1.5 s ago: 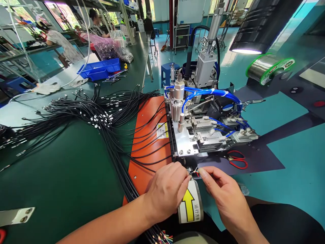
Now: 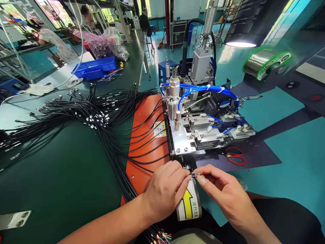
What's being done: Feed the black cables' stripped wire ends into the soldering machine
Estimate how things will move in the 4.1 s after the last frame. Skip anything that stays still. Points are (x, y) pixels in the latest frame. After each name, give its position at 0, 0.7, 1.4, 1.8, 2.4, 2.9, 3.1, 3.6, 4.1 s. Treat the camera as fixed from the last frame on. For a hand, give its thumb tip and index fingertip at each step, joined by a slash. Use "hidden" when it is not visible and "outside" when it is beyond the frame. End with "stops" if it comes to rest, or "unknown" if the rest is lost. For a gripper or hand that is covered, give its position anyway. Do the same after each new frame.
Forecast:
right hand: (199, 177)/(193, 173) (199, 176)/(194, 179) (196, 172)/(196, 182) (203, 174)/(198, 168) (200, 172)/(200, 180) (199, 170)/(198, 177) (201, 174)/(199, 171) (199, 173)/(197, 179) (197, 169)/(197, 178)

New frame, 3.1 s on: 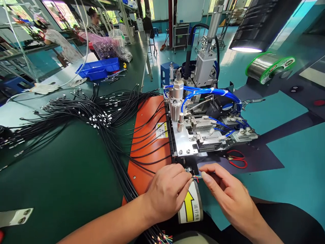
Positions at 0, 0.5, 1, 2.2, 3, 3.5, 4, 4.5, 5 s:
black cable with stripped colored wire ends: (194, 177) (193, 177) (193, 176) (185, 169) stops
left hand: (190, 181)/(193, 182) (190, 181)/(192, 182) (189, 181)/(191, 179) (175, 174)/(183, 173) (175, 175)/(183, 173) stops
right hand: (203, 176)/(201, 173) (201, 175)/(199, 181) (199, 171)/(199, 180) (194, 168)/(193, 173) (194, 167)/(193, 173) (193, 167)/(192, 172) (193, 167)/(193, 173) (193, 170)/(194, 177) (194, 170)/(194, 177)

